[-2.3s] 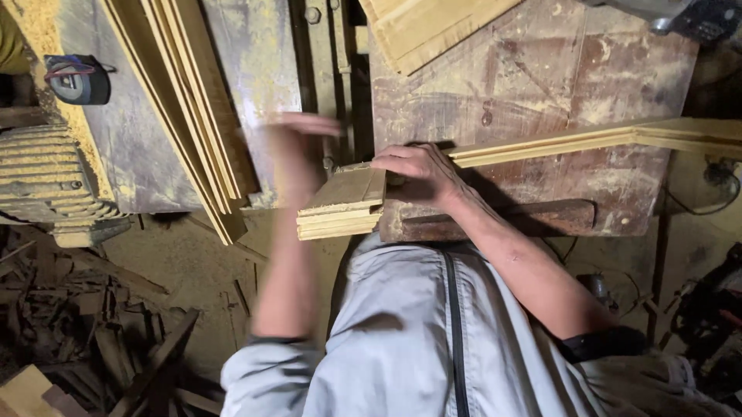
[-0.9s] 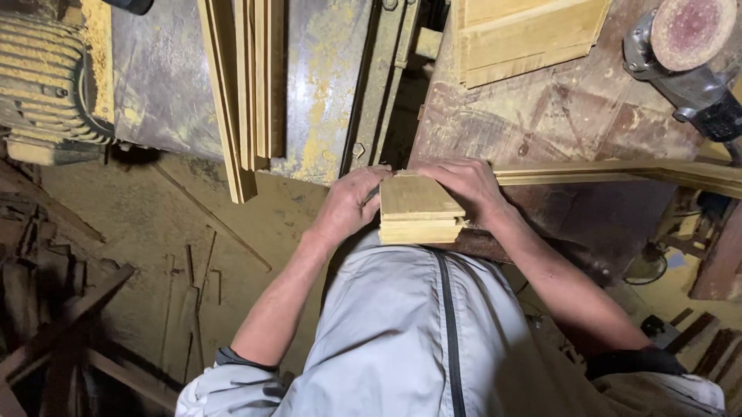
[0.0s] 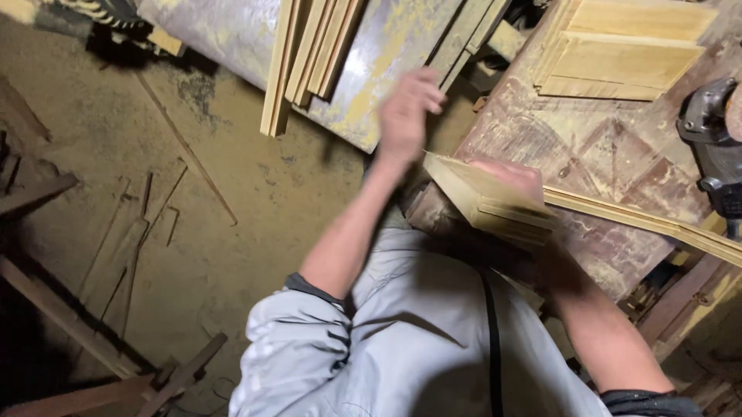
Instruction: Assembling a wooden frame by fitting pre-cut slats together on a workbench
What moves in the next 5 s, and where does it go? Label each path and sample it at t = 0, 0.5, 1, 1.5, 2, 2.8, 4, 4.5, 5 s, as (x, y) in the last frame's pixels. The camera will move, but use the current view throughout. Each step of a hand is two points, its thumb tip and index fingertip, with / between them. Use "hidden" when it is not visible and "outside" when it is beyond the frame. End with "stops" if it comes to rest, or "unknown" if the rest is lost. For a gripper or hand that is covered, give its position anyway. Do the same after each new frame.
light wooden frame assembly: (603, 211) (603, 211) (609, 212) (599, 207) (607, 209) (608, 212) (620, 215) stops
long grooved wooden slat: (339, 46) (339, 46) (339, 46) (339, 46) (339, 46) outside outside outside (736, 31)
left hand: (416, 89)/(434, 99) (427, 98)/(443, 87) (349, 78)/(378, 59) (461, 178)/(465, 126) (446, 254)/(444, 257) (367, 5)/outside (354, 89)/(357, 61) unknown
right hand: (469, 199)/(467, 170) (478, 191)/(468, 168) (477, 193)/(474, 167) (488, 173)/(468, 161) (514, 201)/(505, 158) (538, 228)/(555, 211) (600, 269)/(603, 262) (632, 265)/(636, 258) outside

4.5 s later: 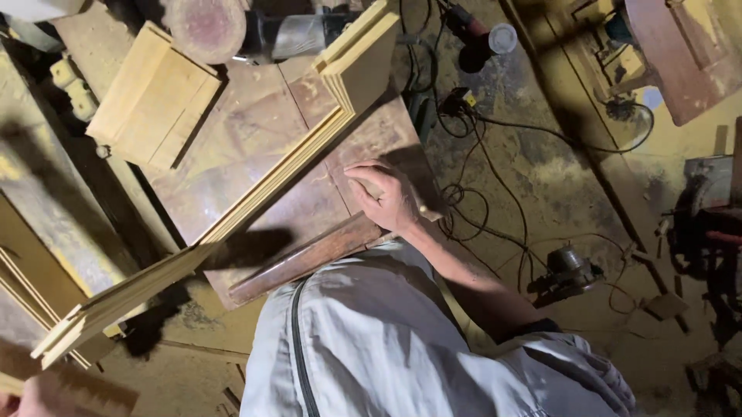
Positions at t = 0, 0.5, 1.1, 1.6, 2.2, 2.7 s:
long grooved wooden slat: (2, 226) outside (79, 184) (133, 187) (193, 159) (188, 154)
right hand: (351, 181)/(345, 174) (218, 255)/(180, 154) (106, 169)/(85, 129) (205, 192)/(214, 199) (427, 4)/outside (398, 10)/(405, 1)

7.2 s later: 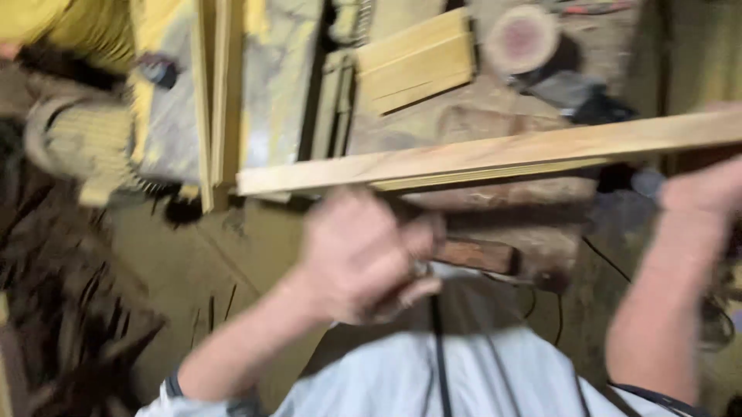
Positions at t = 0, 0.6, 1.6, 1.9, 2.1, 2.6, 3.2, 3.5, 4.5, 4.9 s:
light wooden frame assembly: (475, 177) (501, 185) (480, 185) (497, 186) (497, 187) (490, 181) (458, 185) (458, 185) (438, 217) (452, 208)
long grooved wooden slat: (499, 151) (474, 156) (453, 160) (475, 160) (474, 157) (482, 164) (461, 194) (464, 184) (459, 156) (469, 148)
dark reddish wooden block: (452, 251) (468, 261) (438, 128) (429, 152) (436, 161) (159, 200) (242, 156) (248, 135) (249, 152) (249, 152)
left hand: (434, 261)/(420, 220) (408, 283)/(409, 254) (394, 266)/(387, 192) (382, 259)/(384, 195) (368, 261)/(384, 209) (215, 234)/(198, 248) (255, 200)/(244, 199) (284, 191)/(273, 152) (317, 187)/(324, 202) (335, 184)/(337, 186)
right hand: outside/(724, 123) outside/(716, 125) (735, 130)/(704, 133) outside/(713, 128) outside/(714, 126) outside/(709, 127) (578, 171)/(651, 142) (577, 163)/(644, 127) (543, 239)/(565, 253) (555, 229)/(571, 241)

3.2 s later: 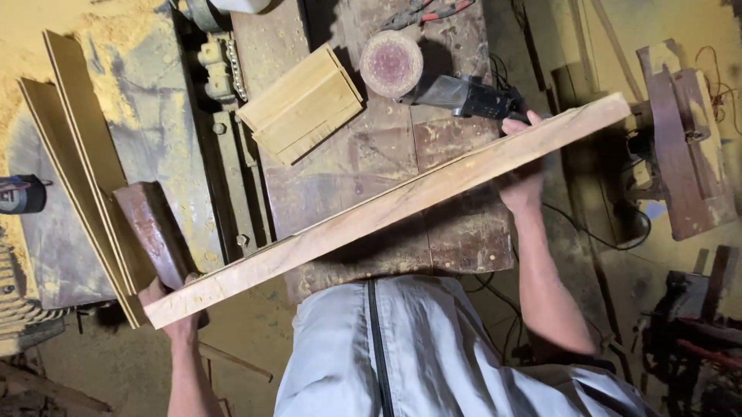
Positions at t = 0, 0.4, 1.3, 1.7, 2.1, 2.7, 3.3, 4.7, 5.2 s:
light wooden frame assembly: (388, 199) (388, 202) (381, 232) (391, 219) (398, 222) (388, 214) (391, 219) (412, 199) (414, 199)
long grooved wooden slat: (394, 206) (394, 199) (380, 169) (386, 158) (387, 162) (375, 159) (384, 160) (398, 155) (400, 156)
left hand: (189, 281)/(176, 285) (216, 274)/(188, 238) (252, 245)/(266, 255) (269, 237)/(273, 237) (321, 310)/(267, 275) (282, 283)/(288, 283) (283, 286)/(276, 275) (212, 297)/(208, 254) (214, 294)/(209, 254)
right hand: (486, 155)/(534, 115) (482, 151)/(524, 106) (479, 221)/(500, 224) (484, 207)/(501, 210) (447, 187)/(469, 150) (375, 146)/(388, 146) (419, 164)/(430, 147) (657, 186)/(596, 170) (667, 188)/(599, 169)

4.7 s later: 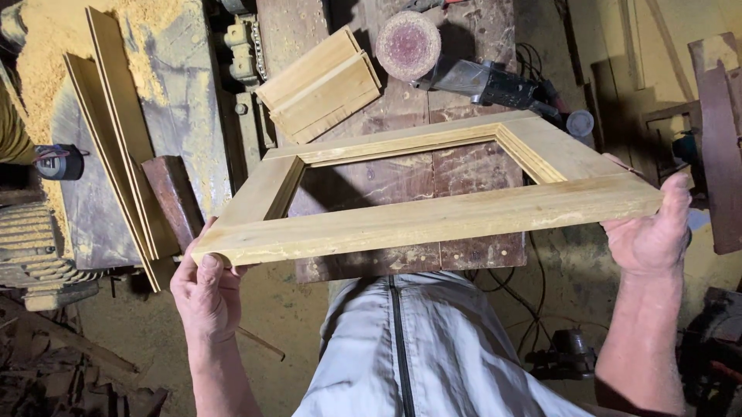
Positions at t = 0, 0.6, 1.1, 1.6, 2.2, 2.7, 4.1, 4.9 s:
light wooden frame assembly: (412, 180) (413, 180) (411, 181) (407, 182) (409, 199) (405, 209) (404, 213) (85, 370)
long grooved wooden slat: (400, 134) (401, 135) (399, 136) (397, 135) (397, 140) (399, 146) (395, 145) outside
left hand: (211, 261)/(214, 223) (213, 258)/(215, 222) (214, 261)/(217, 223) (216, 263)/(223, 233) (240, 293)/(239, 258) (305, 285)/(291, 278) (277, 272)/(273, 272) outside
right hand: (681, 179)/(616, 161) (690, 180)/(618, 159) (691, 181)/(614, 158) (673, 190)/(610, 181) (647, 224)/(595, 197) (543, 246)/(547, 220) (528, 176)/(530, 173) (92, 231)/(110, 222)

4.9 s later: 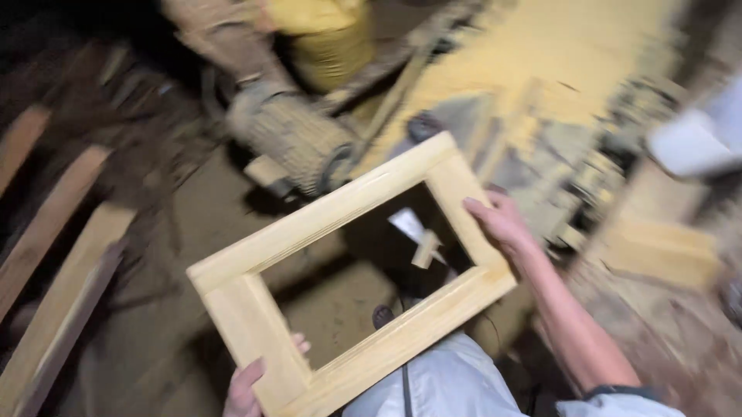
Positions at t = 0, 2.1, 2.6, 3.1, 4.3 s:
light wooden frame assembly: (359, 278) (54, 267) (13, 286) outside hidden
right hand: (464, 203)/(465, 203) outside outside outside (422, 341)/(418, 329)

